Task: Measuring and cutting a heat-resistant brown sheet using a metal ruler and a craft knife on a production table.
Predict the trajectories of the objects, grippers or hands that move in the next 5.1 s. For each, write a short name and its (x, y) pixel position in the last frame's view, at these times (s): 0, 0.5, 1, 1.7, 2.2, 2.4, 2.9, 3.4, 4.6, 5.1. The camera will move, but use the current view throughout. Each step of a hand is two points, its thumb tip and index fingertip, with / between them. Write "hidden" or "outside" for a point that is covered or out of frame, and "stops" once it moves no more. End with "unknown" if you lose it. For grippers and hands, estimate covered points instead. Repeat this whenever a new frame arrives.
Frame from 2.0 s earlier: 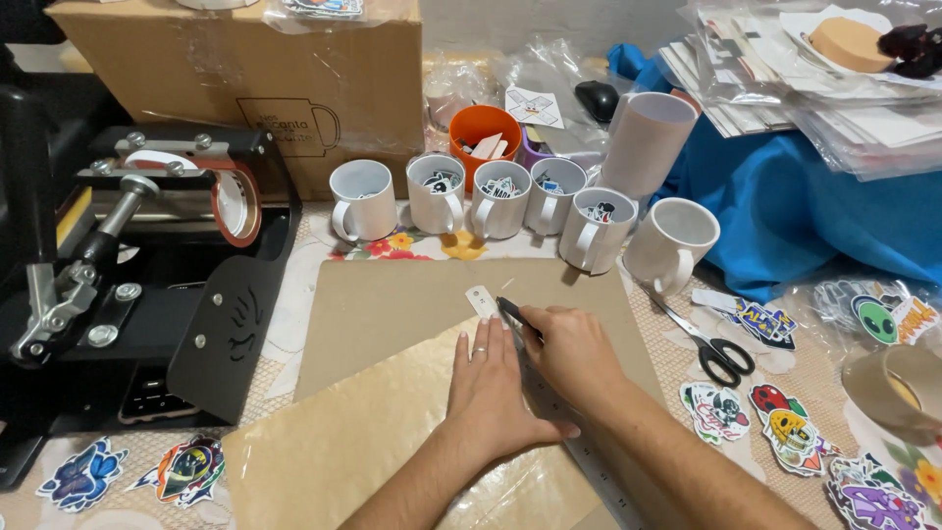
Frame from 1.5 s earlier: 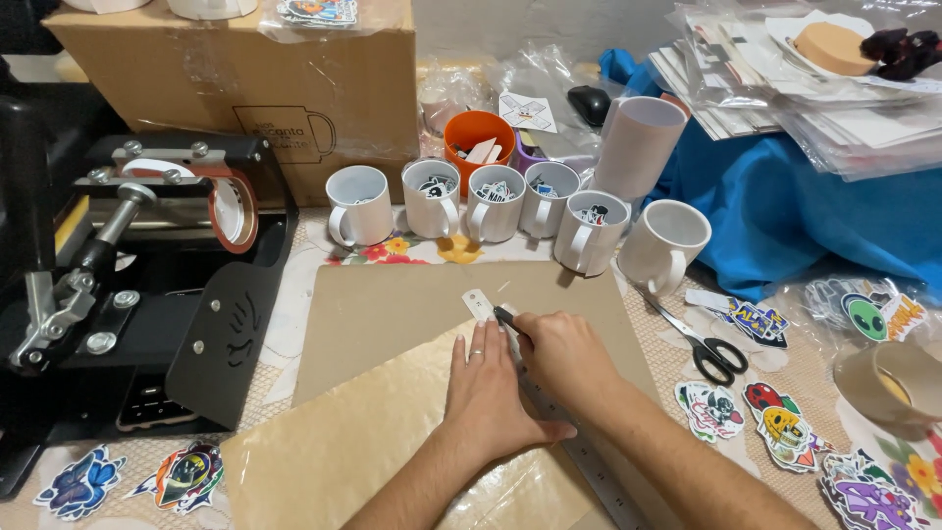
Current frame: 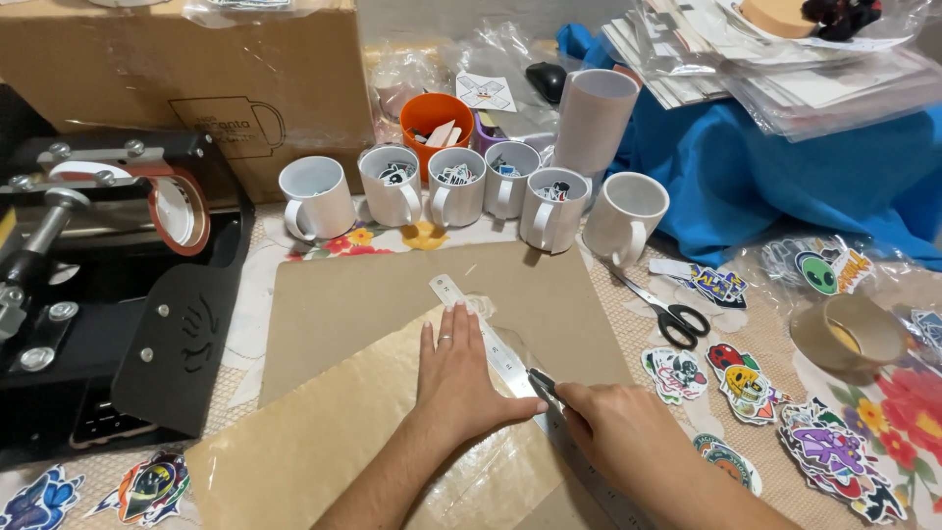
black and red craft knife: (549, 390) (581, 427) (615, 471) (602, 400) (591, 351) (564, 316) (514, 220) (542, 206) (480, 306) (477, 308)
right hand: (576, 411)/(580, 419) (614, 466)/(597, 445) (641, 514)/(631, 473) (588, 435)/(613, 440) (575, 372)/(594, 384) (548, 334)/(556, 344) (499, 237)/(523, 252) (535, 222)/(545, 233) (493, 319)/(483, 313) (496, 325)/(499, 334)

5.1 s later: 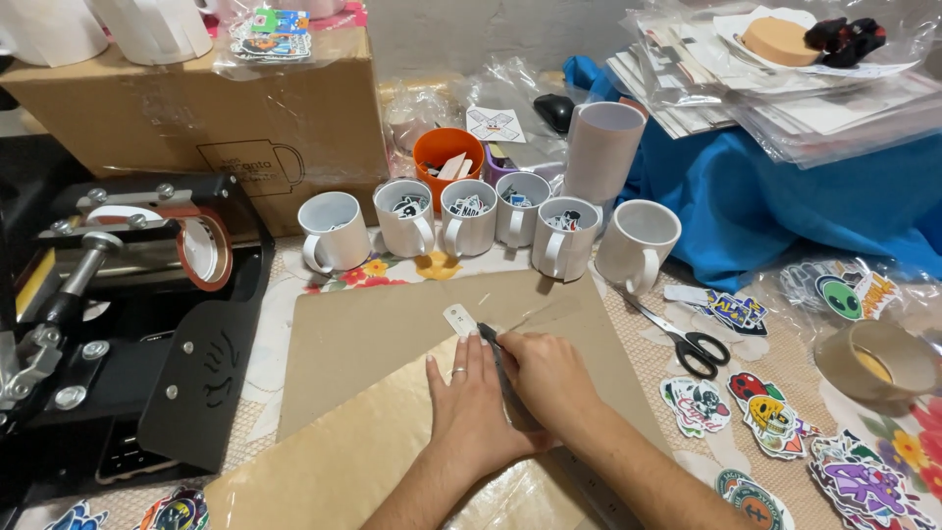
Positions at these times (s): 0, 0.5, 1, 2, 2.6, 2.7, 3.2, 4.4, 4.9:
black and red craft knife: (493, 339) (509, 356) (518, 303) (510, 293) (651, 331) (666, 343) (597, 375) (637, 448) (637, 448)
clear plastic film strip: hidden hidden (506, 338) (498, 324) (590, 398) (596, 431) (531, 474) outside hidden
left hand: (564, 440)/(486, 338) (566, 438)/(485, 341) (562, 439)/(486, 342) (561, 437)/(486, 341) (551, 415)/(476, 336) (545, 408)/(466, 338) (436, 399)/(539, 386) (401, 449)/(411, 392) (446, 422)/(444, 346)
right hand: (513, 356)/(515, 365) (538, 373)/(539, 387) (522, 332)/(511, 290) (511, 317)/(502, 285) (606, 359)/(588, 330) (621, 369)/(594, 341) (562, 414)/(531, 382) (536, 428)/(545, 356) (524, 507)/(467, 337)

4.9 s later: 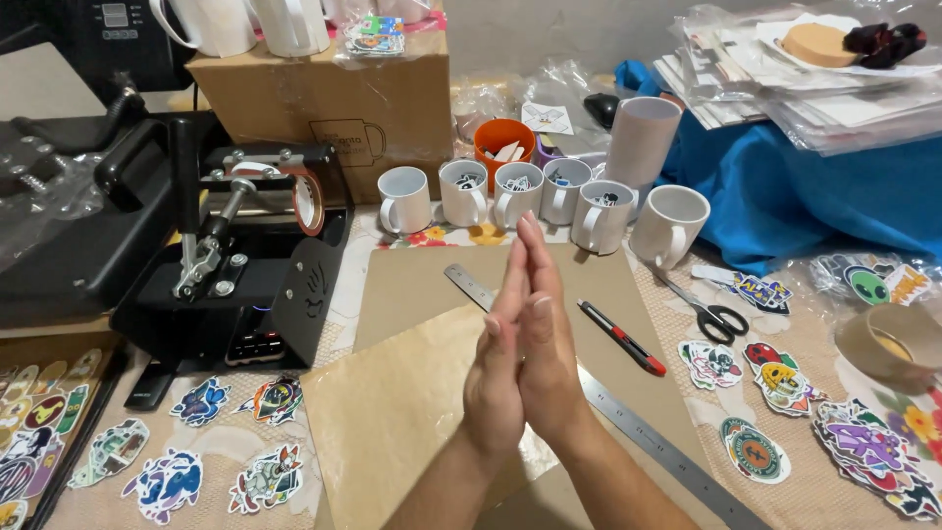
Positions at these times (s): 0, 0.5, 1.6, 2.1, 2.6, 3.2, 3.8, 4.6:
long metal ruler: (592, 390) (592, 390) (592, 390) (592, 390) (592, 390) (573, 366) (583, 351) (641, 416)
glossy brown sheet: (430, 420) (430, 420) (430, 420) (430, 420) (430, 420) (449, 411) (409, 305) (536, 267)
left hand: (491, 309)/(493, 265) (518, 368)/(552, 333) (600, 486)/(597, 505) unknown
right hand: (543, 304)/(513, 229) (499, 417)/(469, 292) (583, 497)/(574, 463) unknown

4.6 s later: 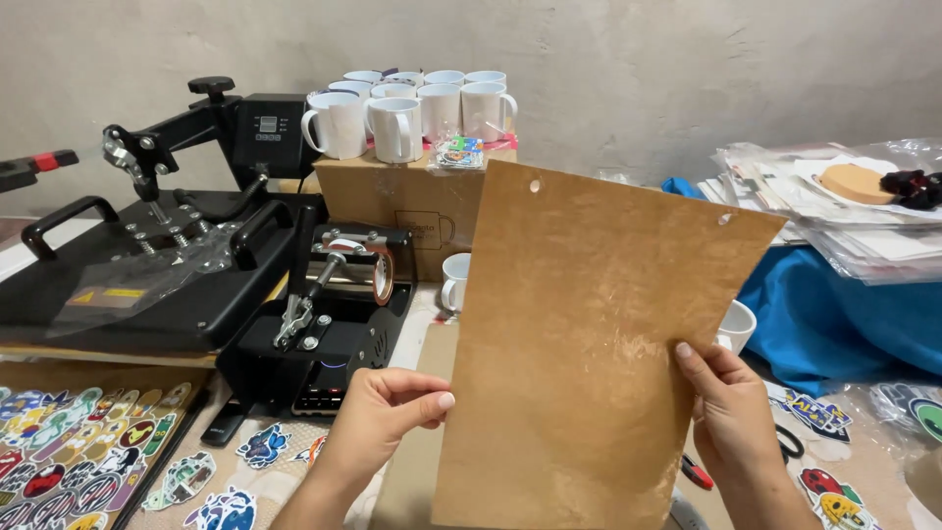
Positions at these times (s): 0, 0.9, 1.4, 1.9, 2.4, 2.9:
glossy brown sheet: (586, 353) (515, 293) (497, 197) (530, 293) (485, 362) (437, 312)
left hand: (452, 402)/(453, 391) (402, 350)/(400, 330) (427, 332)/(414, 323) (471, 381)/(440, 346) (461, 392)/(451, 360) (555, 463)/(540, 407)
right hand: (681, 349)/(677, 341) (684, 377)/(665, 345) (647, 394)/(629, 346) (639, 444)/(623, 421) (660, 475)/(644, 442) (645, 468)/(629, 415)

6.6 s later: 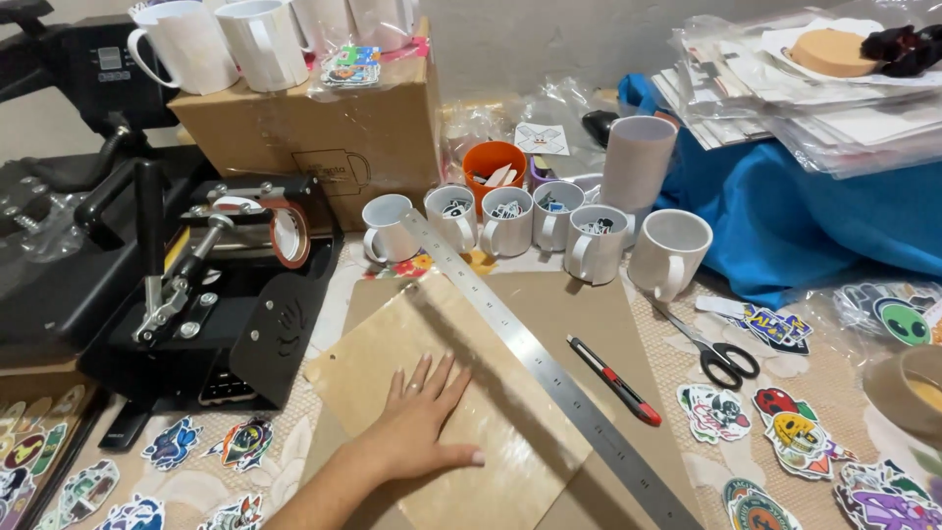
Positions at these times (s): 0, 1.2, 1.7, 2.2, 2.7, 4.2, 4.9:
black and red craft knife: (614, 380) (614, 380) (553, 329) (504, 298) (506, 298) (448, 316) (437, 315)
left hand: (483, 459)/(468, 368) (489, 406)/(436, 330) (487, 409)/(443, 330) (485, 408)/(442, 329) (497, 423)/(443, 329) (497, 419)/(438, 329) (502, 408)/(444, 326)

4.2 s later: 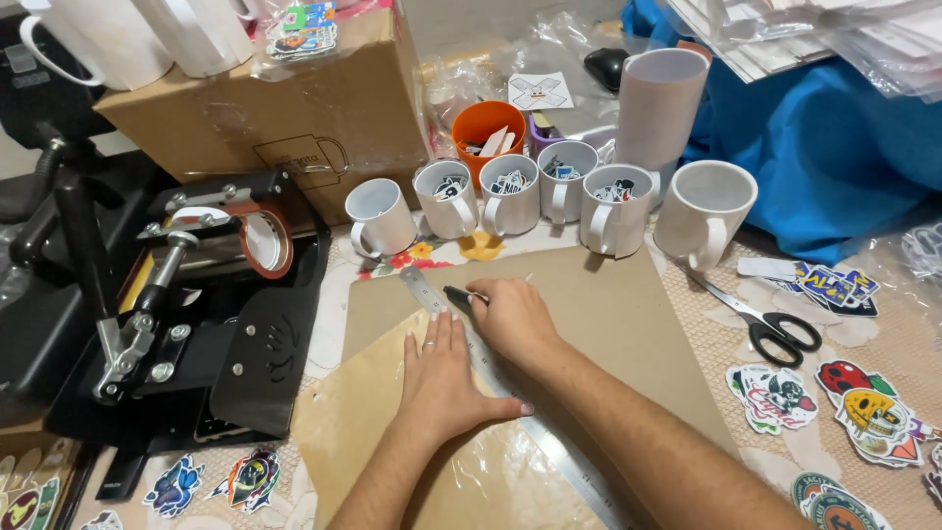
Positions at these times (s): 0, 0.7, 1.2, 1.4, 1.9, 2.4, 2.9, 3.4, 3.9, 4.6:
black and red craft knife: (462, 300) (451, 302) (450, 302) (447, 303) (450, 307) (471, 323) (468, 320) (472, 323) (477, 334) (517, 380)
left hand: (528, 410)/(452, 315) (536, 407)/(459, 312) (534, 406)/(458, 313) (534, 409)/(459, 314) (534, 408)/(458, 318) (534, 412)/(454, 320) (538, 412)/(457, 325) (537, 413)/(461, 335) (537, 415)/(461, 340) (533, 415)/(465, 346)
right hand: (479, 299)/(468, 289) (461, 313)/(452, 300) (458, 315)/(451, 304) (458, 316)/(454, 313) (468, 319)/(466, 325) (486, 335)/(481, 339) (481, 329)/(479, 335) (485, 330)/(489, 344) (498, 343)/(499, 354) (542, 388)/(550, 409)

